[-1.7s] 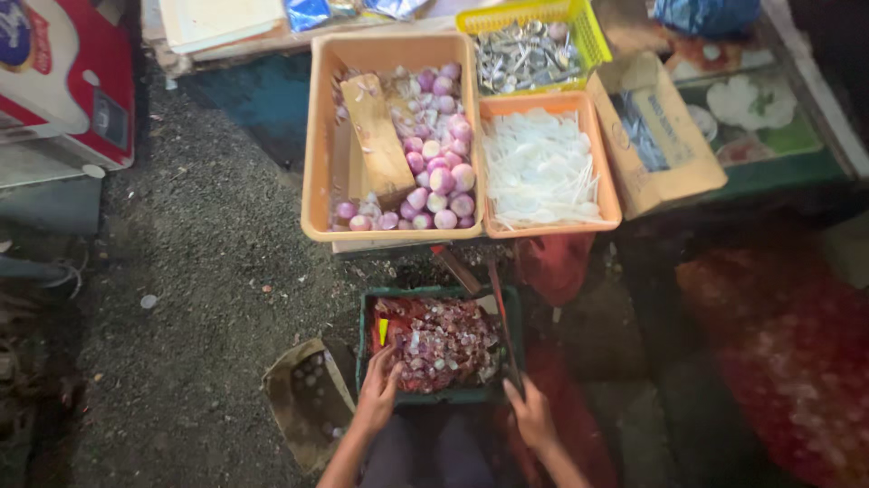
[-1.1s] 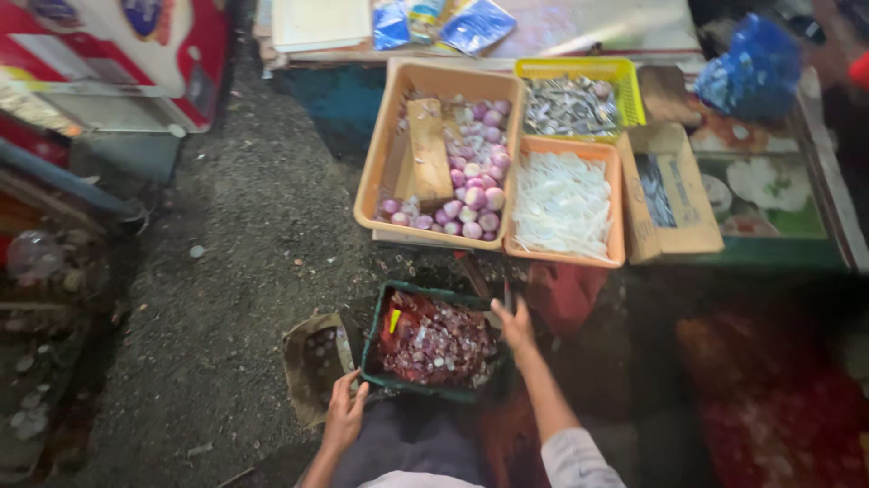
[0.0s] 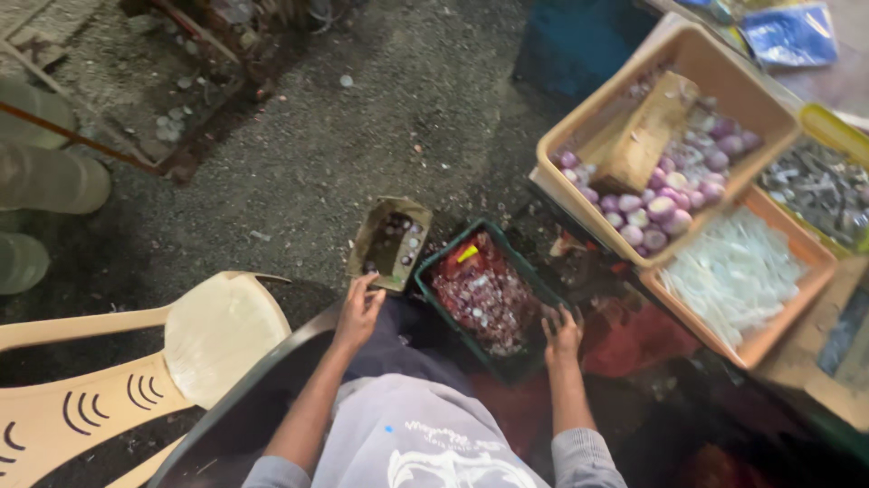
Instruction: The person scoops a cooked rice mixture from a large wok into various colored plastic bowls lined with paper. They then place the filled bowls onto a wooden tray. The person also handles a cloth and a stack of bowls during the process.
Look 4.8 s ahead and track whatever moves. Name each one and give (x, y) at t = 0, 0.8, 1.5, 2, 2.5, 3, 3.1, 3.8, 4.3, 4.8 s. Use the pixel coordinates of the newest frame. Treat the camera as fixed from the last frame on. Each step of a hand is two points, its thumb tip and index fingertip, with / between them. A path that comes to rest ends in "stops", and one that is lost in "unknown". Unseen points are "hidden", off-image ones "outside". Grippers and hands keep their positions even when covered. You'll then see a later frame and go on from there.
small cardboard box with onions: (391, 244) (391, 130) (391, 130) (391, 130) (391, 130) (391, 130) (391, 130) hidden hidden hidden
left hand: (383, 293)/(377, 277) (350, 229)/(352, 213) (293, 145)/(290, 130) (224, 56)/(223, 45) (185, 19)/(187, 16) outside outside outside outside outside
right hand: (567, 307)/(578, 300) (547, 325)/(543, 320) (473, 156)/(472, 159) (403, 136)/(413, 141) (339, 26)/(350, 32) outside outside outside outside outside

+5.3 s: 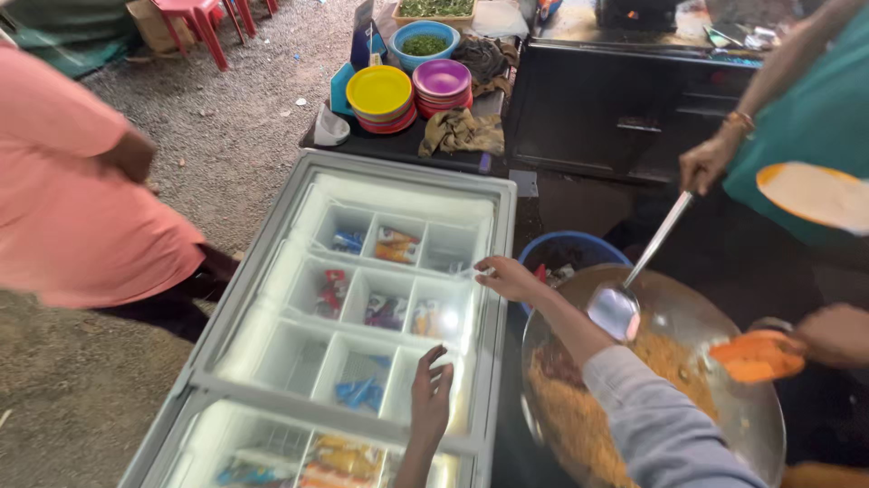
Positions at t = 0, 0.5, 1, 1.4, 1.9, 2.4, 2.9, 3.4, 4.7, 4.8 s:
stained tan cloth: (462, 133) (462, 133) (447, 164) (343, 340) (483, 383) (564, 349) (571, 327) (577, 332) (557, 329) (567, 352)
left hand: (449, 365)/(441, 346) (387, 366)/(378, 347) (373, 333)/(366, 315) (342, 358)/(347, 346) (485, 401)/(504, 390) (642, 413)/(614, 363) (573, 339)/(569, 329) (599, 359)/(597, 349) (581, 358)/(572, 316) (589, 372)/(585, 326)
right hand: (478, 277)/(477, 266) (444, 214)/(445, 165) (433, 213)/(439, 184) (387, 371)/(375, 355) (504, 404)/(497, 371) (621, 350)/(601, 331) (584, 379)/(588, 340) (595, 371)/(587, 329) (570, 348)/(562, 328) (574, 360)/(563, 344)

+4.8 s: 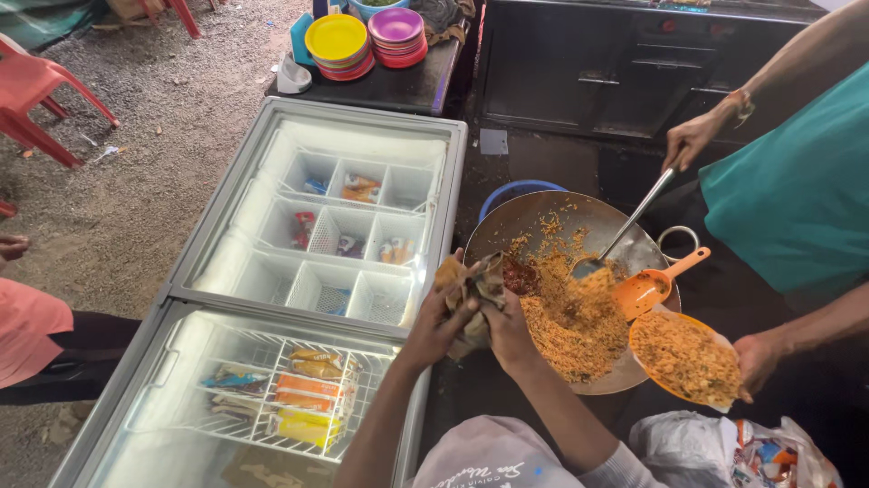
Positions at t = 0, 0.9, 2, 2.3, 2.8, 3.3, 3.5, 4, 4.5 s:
stained tan cloth: (472, 291) (447, 309) (457, 336) (469, 358) (462, 305) (383, 143) (330, 138) stops
left hand: (476, 301)/(475, 262) (436, 293)/(445, 284) (447, 357)/(452, 344) (461, 359)/(465, 345) (418, 352)/(416, 338) (415, 351)/(410, 333) (420, 353)/(416, 334) (425, 346)/(419, 328) (404, 386)/(403, 377)
right hand: (475, 297)/(468, 284) (456, 358)/(475, 289) (453, 377)/(442, 329) (472, 361)/(466, 333) (452, 293)/(458, 271) (408, 179)/(421, 155) (435, 253)/(438, 240) (535, 432)/(543, 408) outside/(535, 482)

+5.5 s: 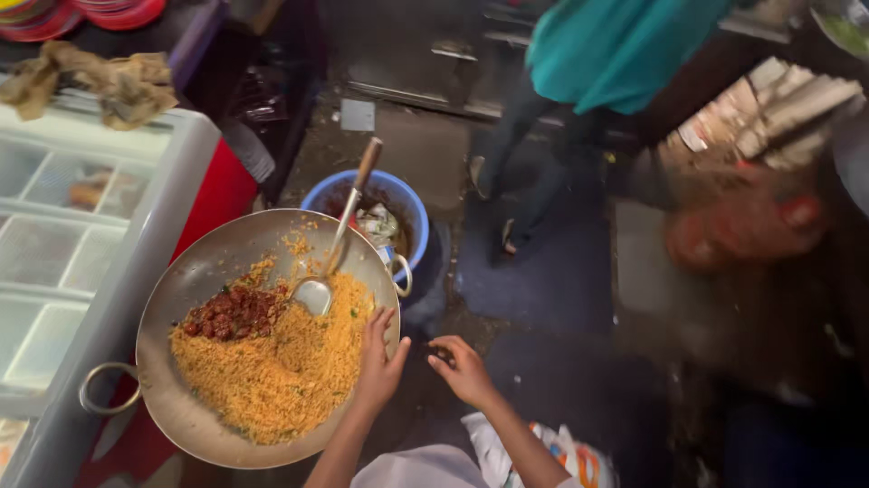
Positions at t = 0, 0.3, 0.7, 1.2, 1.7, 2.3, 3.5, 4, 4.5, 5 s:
yellow plastic bowl: (75, 34) (75, 34) (75, 34) (75, 34) (75, 34) (107, 70) (302, 87) (302, 91) (306, 87) (287, 118)
white paper sheet: hidden hidden hidden outside outside outside outside outside outside (258, 23)
left hand: (409, 336)/(392, 304) (433, 292)/(416, 270) (430, 199)/(406, 184) (384, 157)/(369, 154) (353, 86)/(332, 84) (272, 58)/(259, 65) outside outside outside (255, 30)/(234, 30)
right hand: (431, 356)/(432, 340) (439, 286)/(437, 257) (449, 210)/(441, 197) (430, 156)/(419, 150) (376, 135)/(366, 136) (143, 18)/outside outside outside outside (297, 18)/(278, 23)

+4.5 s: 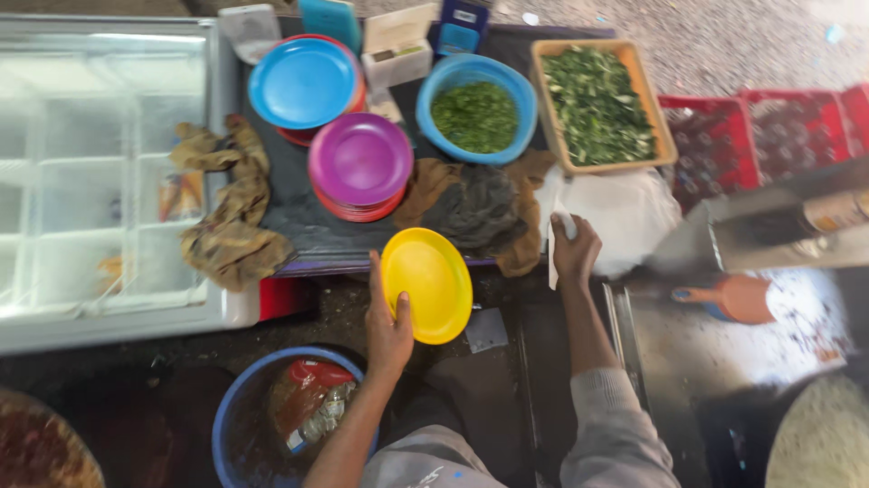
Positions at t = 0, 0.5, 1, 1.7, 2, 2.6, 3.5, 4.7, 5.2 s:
yellow plastic bowl: (426, 285) (331, 356) outside outside outside outside outside outside outside
white paper sheet: (558, 233) (357, 326) outside outside outside outside outside outside outside
left hand: (404, 290)/(373, 253) (319, 360)/(304, 336) outside outside outside outside outside outside outside
right hand: (549, 217)/(558, 216) (363, 405)/(342, 384) outside/(224, 467) outside outside outside/(192, 485) outside outside outside

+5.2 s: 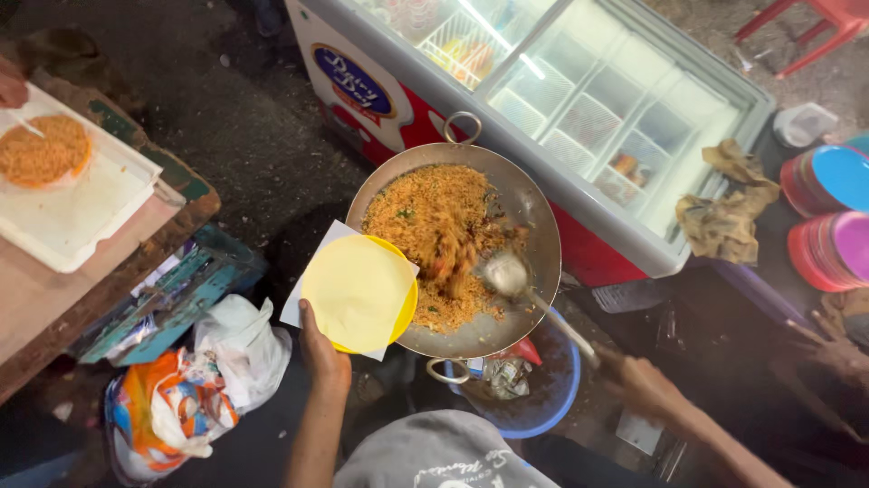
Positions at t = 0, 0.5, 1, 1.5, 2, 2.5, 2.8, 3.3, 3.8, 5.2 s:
yellow plastic bowl: (360, 293) (362, 279) (378, 288) (366, 282) (363, 279) (333, 281) (341, 274) (342, 281) (339, 288) (360, 287)
white paper sheet: (352, 290) (356, 276) (371, 285) (359, 280) (356, 276) (328, 278) (335, 271) (335, 279) (333, 285) (355, 286)
long metal ladle with wooden handle: (551, 314) (494, 304) (495, 273) (471, 301) (567, 304) (527, 322) (485, 299) (555, 314) (477, 311) (477, 293)
left hand: (304, 305)/(323, 289) (306, 293)/(325, 275) (319, 296)/(340, 279) (303, 301)/(325, 283) (303, 297)/(326, 276) (274, 309)/(298, 283) (273, 297)/(296, 271) (283, 303)/(304, 277) (273, 306)/(294, 280) (298, 305)/(317, 281)
right hand: (599, 378)/(585, 342) (531, 377)/(529, 340) (540, 330)/(536, 316) (492, 353)/(491, 324) (621, 384)/(606, 334) (570, 380)/(564, 357) (512, 353)/(511, 318) (602, 361)/(588, 334) (514, 355)/(506, 335) (493, 336)/(494, 313)

